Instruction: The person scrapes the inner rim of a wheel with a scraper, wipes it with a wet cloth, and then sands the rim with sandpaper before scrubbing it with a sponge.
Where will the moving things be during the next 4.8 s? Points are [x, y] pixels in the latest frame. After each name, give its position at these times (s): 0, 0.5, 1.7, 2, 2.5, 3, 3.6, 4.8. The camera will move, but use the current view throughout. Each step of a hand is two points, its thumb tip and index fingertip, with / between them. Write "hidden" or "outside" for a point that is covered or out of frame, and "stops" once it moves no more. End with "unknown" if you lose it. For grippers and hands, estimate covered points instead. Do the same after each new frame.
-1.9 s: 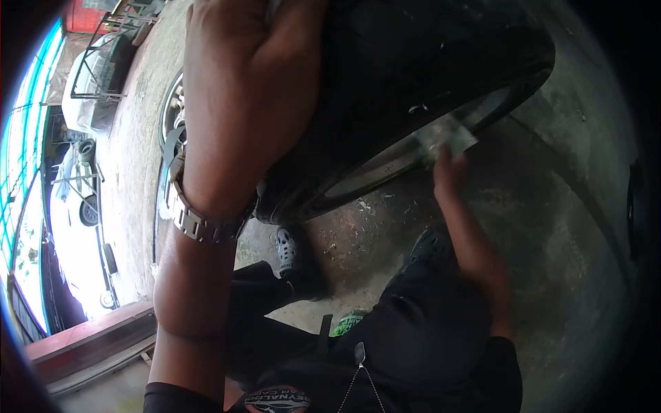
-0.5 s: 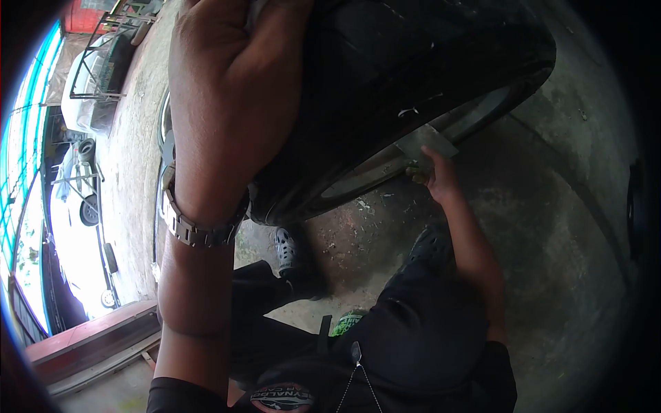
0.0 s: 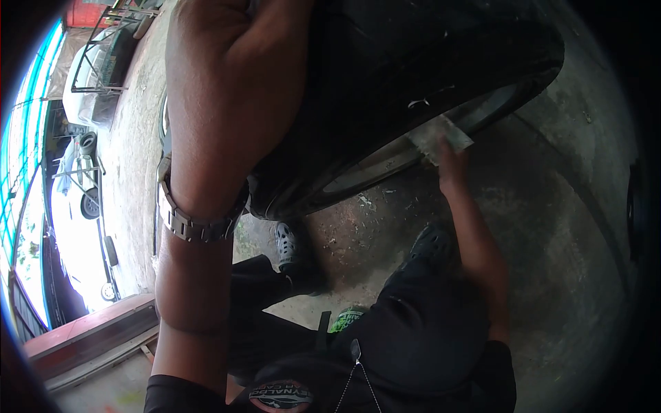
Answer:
car wheel with black tire and silver rim: [405, 95] [398, 97] [378, 96] [375, 96] [368, 93] [371, 94] [374, 89] [374, 86]
wide metal scraper: [439, 139] [439, 140] [456, 136] [460, 133] [455, 134] [446, 139] [457, 133] [468, 127]
right hand: [443, 132]/[442, 129] [445, 135]/[446, 135] [455, 128]/[457, 127] [453, 124]/[452, 127] [450, 127]/[452, 127] [452, 128]/[451, 131] [452, 125]/[452, 124] [463, 118]/[463, 127]

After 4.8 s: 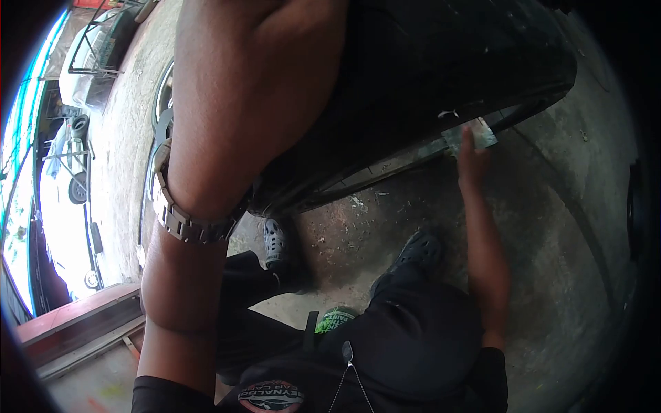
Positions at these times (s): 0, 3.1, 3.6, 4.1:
wide metal scraper: [468, 136] [479, 130] [476, 132] [480, 127]
right hand: [464, 127]/[462, 136] [474, 114]/[474, 126] [473, 117]/[471, 129] [476, 116]/[476, 126]

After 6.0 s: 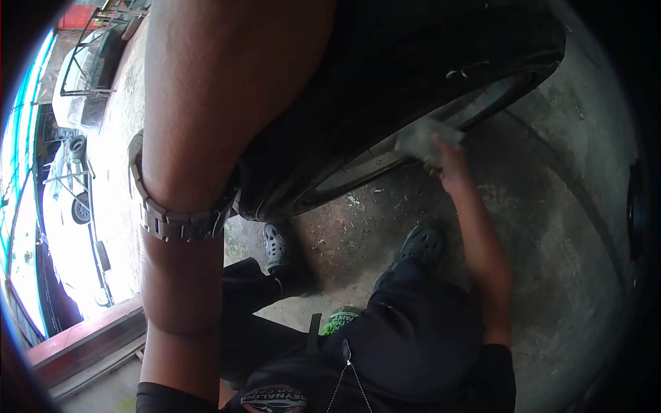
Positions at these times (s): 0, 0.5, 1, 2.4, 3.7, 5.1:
car wheel with black tire and silver rim: [398, 93] [396, 94] [395, 94] [387, 80] [392, 97] [376, 92]
wide metal scraper: [428, 141] [430, 135] [417, 141] [419, 150] [396, 151] [448, 118]
right hand: [448, 127]/[440, 133] [436, 127]/[431, 132] [431, 131]/[423, 135] [421, 149]/[416, 151] [415, 137]/[408, 139] [451, 109]/[466, 105]

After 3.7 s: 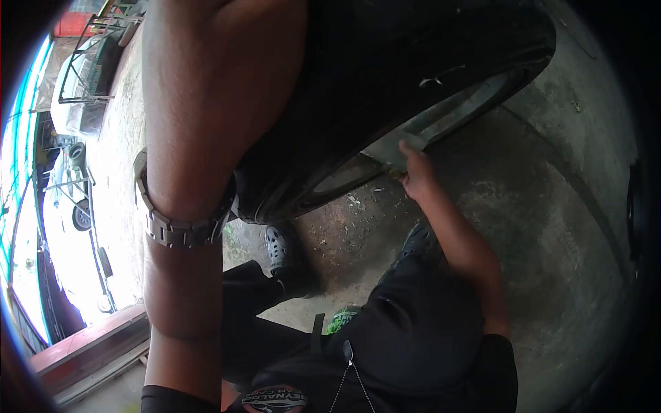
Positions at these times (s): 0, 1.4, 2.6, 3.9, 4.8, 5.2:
car wheel with black tire and silver rim: [387, 95] [372, 91] [372, 78] [374, 79] [374, 98] [380, 98]
wide metal scraper: [395, 150] [445, 115] [442, 120] [438, 118] [413, 136] [400, 137]
right hand: [413, 135]/[406, 138] [448, 107]/[462, 102] [444, 112]/[454, 106] [437, 102]/[446, 93] [413, 135]/[417, 134] [405, 136]/[408, 134]

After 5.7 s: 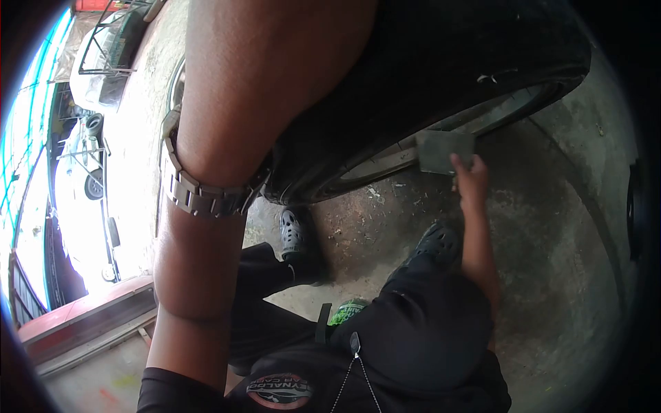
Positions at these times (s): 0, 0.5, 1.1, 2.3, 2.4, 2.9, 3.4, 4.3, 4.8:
car wheel with black tire and silver rim: [423, 88] [414, 101] [334, 101] [251, 107] [258, 109] [265, 117] [265, 114] [253, 123] [268, 117]
wide metal scraper: [445, 152] [453, 168] [484, 217] hidden hidden hidden hidden hidden hidden
small wet cloth: hidden hidden hidden hidden [227, 167] [285, 105] [399, 98] [334, 114] [386, 133]
left hand: outside outside outside [235, 164]/[241, 162] [215, 160]/[224, 154] [305, 121]/[296, 97] [414, 119]/[407, 86] [354, 130]/[354, 112] [401, 163]/[407, 144]
right hand: [451, 157]/[455, 158] [466, 170]/[471, 170] [507, 230]/[533, 230] [203, 30]/outside [208, 27]/outside [210, 27]/outside [215, 19]/outside [200, 41]/outside [215, 29]/outside

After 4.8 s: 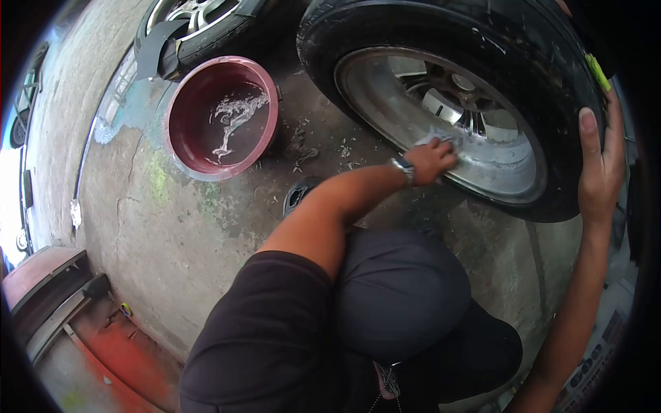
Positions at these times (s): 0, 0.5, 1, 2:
car wheel with black tire and silver rim: [446, 108] [451, 109] [453, 106] [489, 142]
small wet cloth: [436, 142] [384, 123] hidden hidden
left hand: [441, 172]/[454, 159] [401, 144]/[411, 130] [372, 164]/[392, 125] [385, 152]/[411, 126]
right hand: [584, 112]/[602, 85] [585, 114]/[603, 83] [574, 103]/[595, 73] [563, 85]/[581, 50]

